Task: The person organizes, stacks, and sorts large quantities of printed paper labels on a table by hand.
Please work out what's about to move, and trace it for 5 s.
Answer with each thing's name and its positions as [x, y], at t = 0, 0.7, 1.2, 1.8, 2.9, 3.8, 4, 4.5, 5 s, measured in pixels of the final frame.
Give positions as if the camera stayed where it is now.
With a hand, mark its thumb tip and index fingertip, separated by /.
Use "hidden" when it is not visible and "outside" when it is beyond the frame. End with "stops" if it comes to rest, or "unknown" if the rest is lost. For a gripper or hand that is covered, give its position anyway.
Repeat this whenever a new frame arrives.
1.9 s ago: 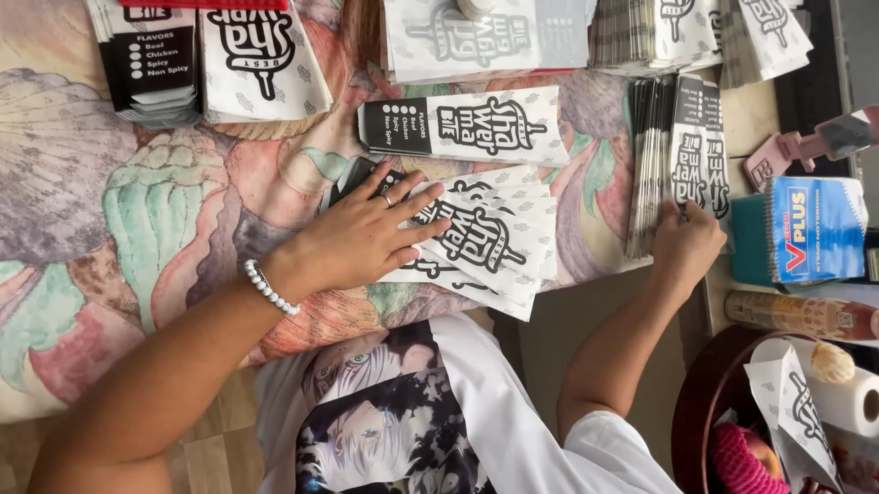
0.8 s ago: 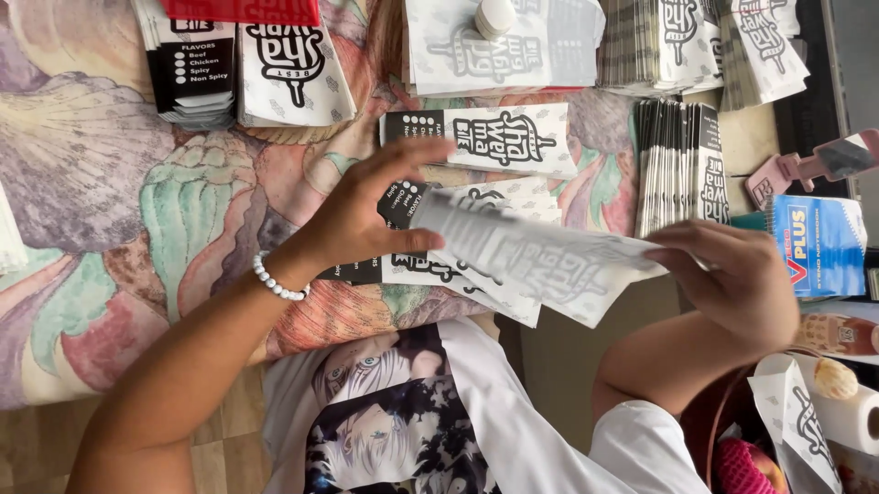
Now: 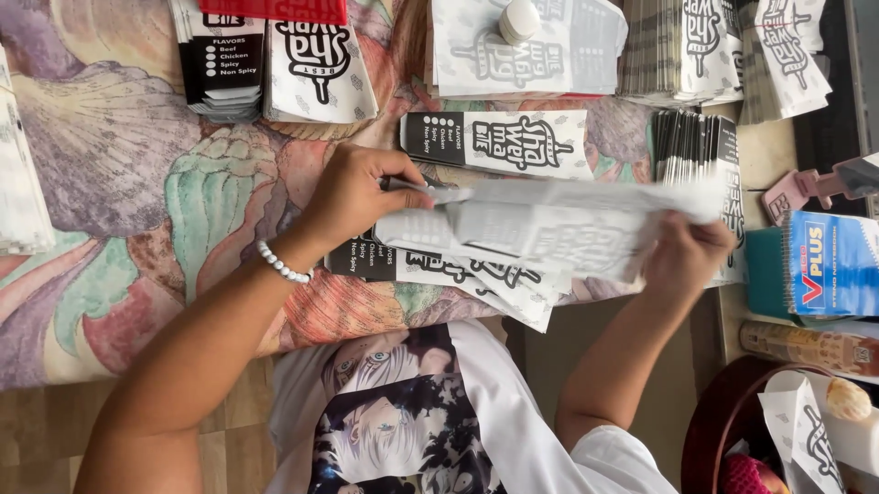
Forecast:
few printed paper labels: [549, 226] [546, 233] [605, 196] [508, 224] hidden hidden hidden hidden hidden
few printed paper labels: hidden hidden hidden hidden [729, 178] [504, 261] [502, 254] [519, 244] [666, 227]
left hand: [434, 201]/[427, 193] [434, 211]/[435, 199] [409, 214]/[418, 228] [457, 245]/[483, 205] [447, 254]/[479, 225] [460, 243]/[474, 180] [449, 230]/[462, 211] [440, 199]/[430, 190] [393, 193]/[415, 202]
right hand: [663, 221]/[668, 231] [641, 227]/[640, 228] [685, 215]/[690, 210] [655, 221]/[685, 185] [711, 231]/[694, 251] [579, 264]/[594, 256] [576, 253]/[591, 243] [606, 233]/[633, 203] [749, 235]/[776, 226]

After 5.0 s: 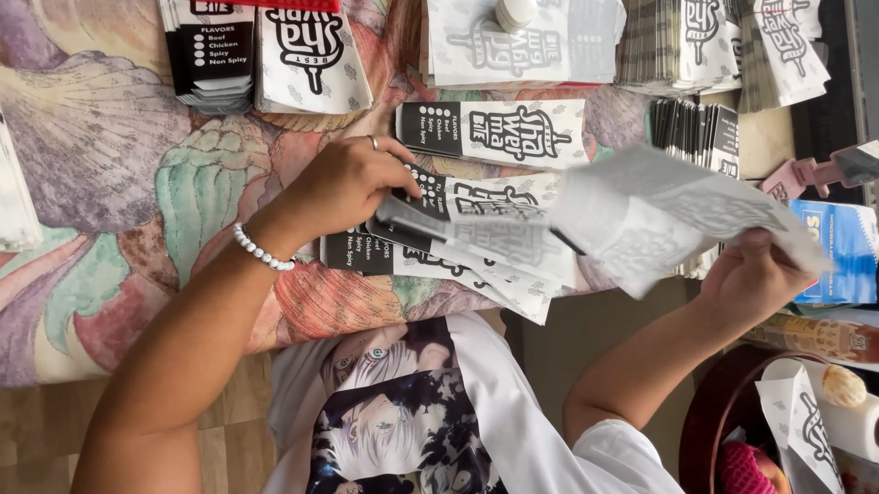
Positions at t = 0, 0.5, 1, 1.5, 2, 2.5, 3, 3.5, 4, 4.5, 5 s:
few printed paper labels: [666, 220] [541, 238] [558, 226] [507, 214] hidden hidden hidden hidden hidden hidden hidden
few printed paper labels: hidden hidden hidden [724, 167] [692, 159] [521, 251] [534, 230] [517, 235] [529, 226] [664, 224] [550, 241]
left hand: [391, 188]/[414, 197] [431, 201]/[433, 191] [388, 210]/[427, 212] [459, 253]/[488, 216] [465, 248]/[470, 179] [449, 218]/[459, 217] [447, 199]/[450, 190] [447, 190]/[430, 179] [432, 187]/[429, 139] [411, 211]/[418, 211] [431, 258]/[460, 209]
right hand: [749, 227]/[775, 217] [649, 226]/[657, 206] [625, 225]/[620, 229] [687, 211]/[720, 219] [694, 211]/[713, 215] [583, 274]/[601, 245] [683, 271]/[626, 212] [688, 268]/[630, 214] [610, 208]/[629, 200] [781, 243]/[816, 215] [645, 225]/[651, 211]

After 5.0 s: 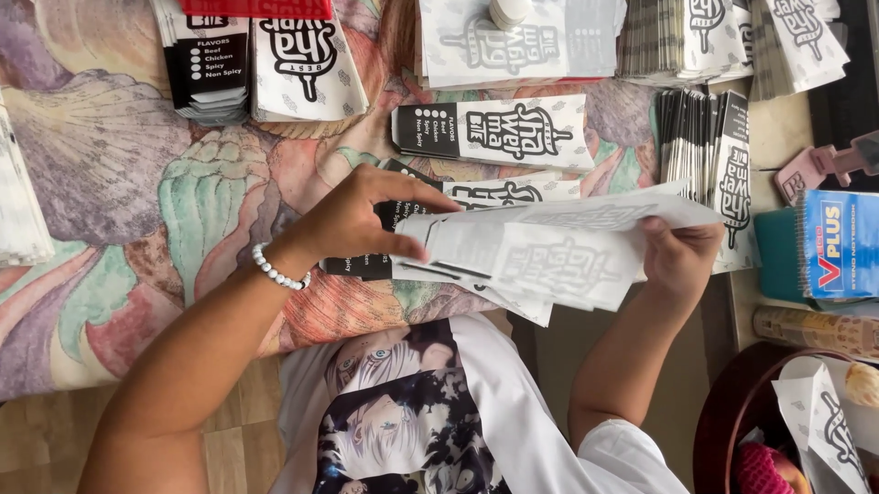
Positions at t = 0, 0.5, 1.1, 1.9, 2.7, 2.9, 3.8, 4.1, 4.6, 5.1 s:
pile of printed paper labels: [453, 274] [453, 274] [453, 274] [498, 243] [542, 204] [542, 157] [525, 163] [523, 164] [574, 93] [540, 146]
few printed paper labels: [549, 240] [605, 228] [490, 263] hidden hidden hidden hidden hidden hidden hidden
left hand: [424, 261]/[454, 212] [395, 208]/[425, 222] [472, 327]/[493, 192] [451, 299]/[462, 197] [476, 253]/[475, 178] [483, 224]/[475, 96] [452, 184]/[443, 95] [449, 185]/[434, 113] [531, 161]/[416, 20] [520, 209]/[444, 78]
right hand: [649, 221]/[656, 206] [710, 208]/[724, 208] [621, 320]/[599, 223] [472, 258]/[465, 197] [531, 205]/[516, 193] [538, 148]/[521, 136] [500, 151]/[474, 109] [493, 149]/[466, 109] [563, 103]/[579, 83] [515, 191]/[537, 90]

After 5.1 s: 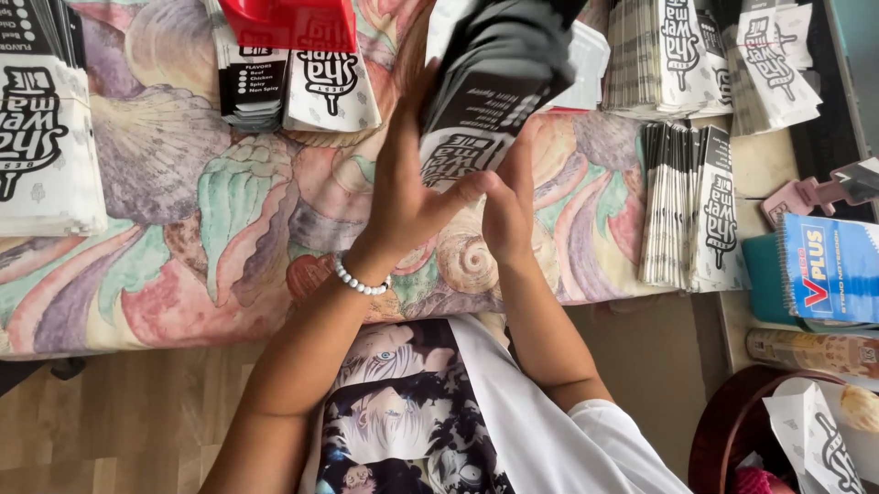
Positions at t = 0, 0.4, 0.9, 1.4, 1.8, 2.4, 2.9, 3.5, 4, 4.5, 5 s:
pile of printed paper labels: [488, 103] [492, 124] [483, 119] [490, 128] [492, 126] [489, 137] [496, 146] [489, 118] [495, 129] [506, 135] [511, 148]
left hand: [490, 180]/[429, 73] [480, 189]/[438, 99] [483, 202]/[418, 66] [479, 206]/[433, 104] [485, 214]/[439, 99] [476, 205]/[441, 118] [481, 207]/[455, 137] [465, 191]/[445, 148] [471, 190]/[448, 150] [473, 192]/[450, 154] [461, 176]/[443, 164]
right hand: [490, 171]/[515, 95] [560, 183]/[518, 128] [574, 165]/[523, 121] [547, 182]/[526, 137] [532, 180]/[528, 137] [531, 193]/[550, 155] [528, 212]/[560, 179] [552, 188]/[528, 122] [529, 172]/[510, 124] [532, 211]/[521, 180] [545, 194]/[534, 172]

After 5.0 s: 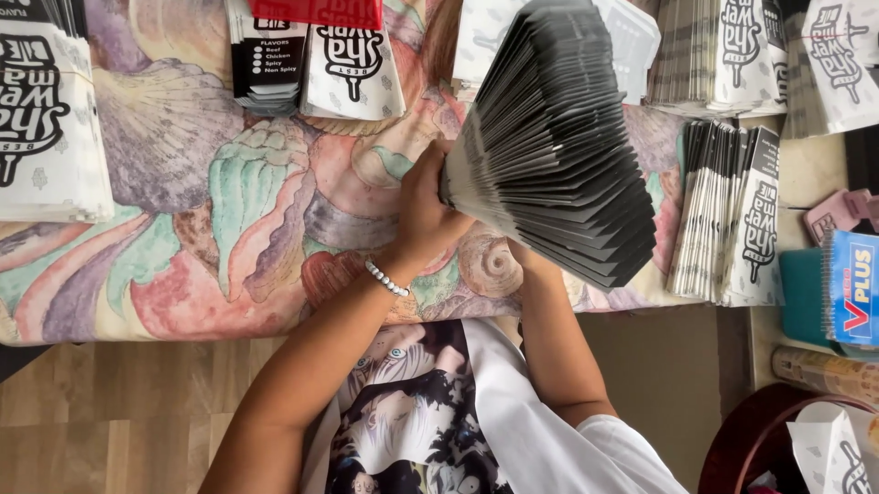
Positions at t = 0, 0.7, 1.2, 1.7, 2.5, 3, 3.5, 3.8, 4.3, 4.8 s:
pile of printed paper labels: [543, 151] [521, 151] [533, 191] [524, 183] [513, 186] [522, 184] [528, 182] [527, 183] [522, 184] [519, 187]
left hand: [487, 182]/[468, 168] [502, 283]/[494, 234] [467, 217]/[502, 143] [449, 207]/[472, 153] [439, 219]/[462, 153] [445, 222]/[476, 132] [434, 194]/[466, 148] [430, 200]/[469, 147] [427, 207]/[472, 135] [451, 209]/[499, 138]
right hand: [573, 199]/[562, 174] [574, 189]/[563, 183] [544, 174]/[531, 157] [559, 243]/[554, 138] [566, 242]/[545, 139] [576, 246]/[579, 126] [585, 245]/[648, 152] [586, 248]/[647, 155] [546, 254]/[561, 126] [541, 235]/[530, 128]

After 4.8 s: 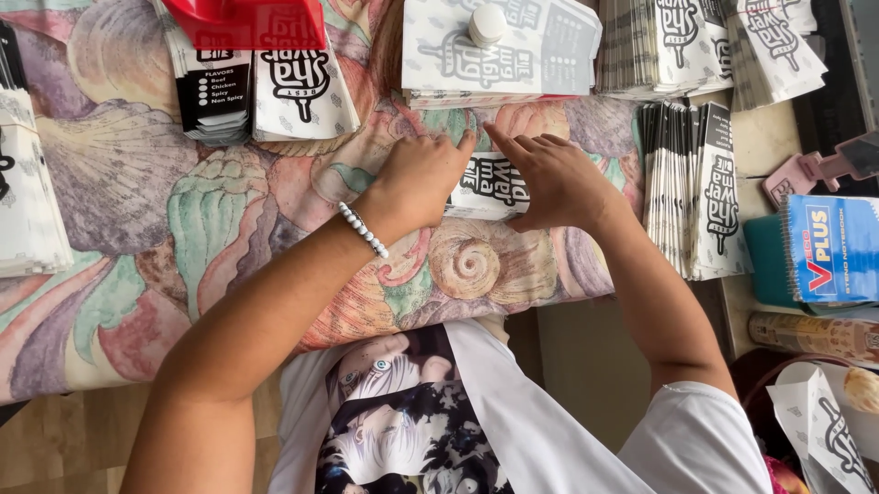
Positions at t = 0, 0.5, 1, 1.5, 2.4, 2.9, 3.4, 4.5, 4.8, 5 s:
left hand: [424, 214]/[462, 139] [418, 191]/[462, 134] [417, 214]/[457, 132] [420, 216]/[443, 152] [419, 216]/[427, 180] [419, 213]/[428, 182] [421, 217]/[428, 178] [426, 206]/[431, 193] stops
right hand: [514, 231]/[491, 126] [513, 230]/[488, 126] [513, 231]/[488, 127] [514, 230]/[489, 127] [474, 203]/[473, 167] [469, 209]/[463, 159] [464, 214]/[457, 166] [472, 220]/[468, 151] [465, 222]/[463, 165] [463, 223]/[463, 167]

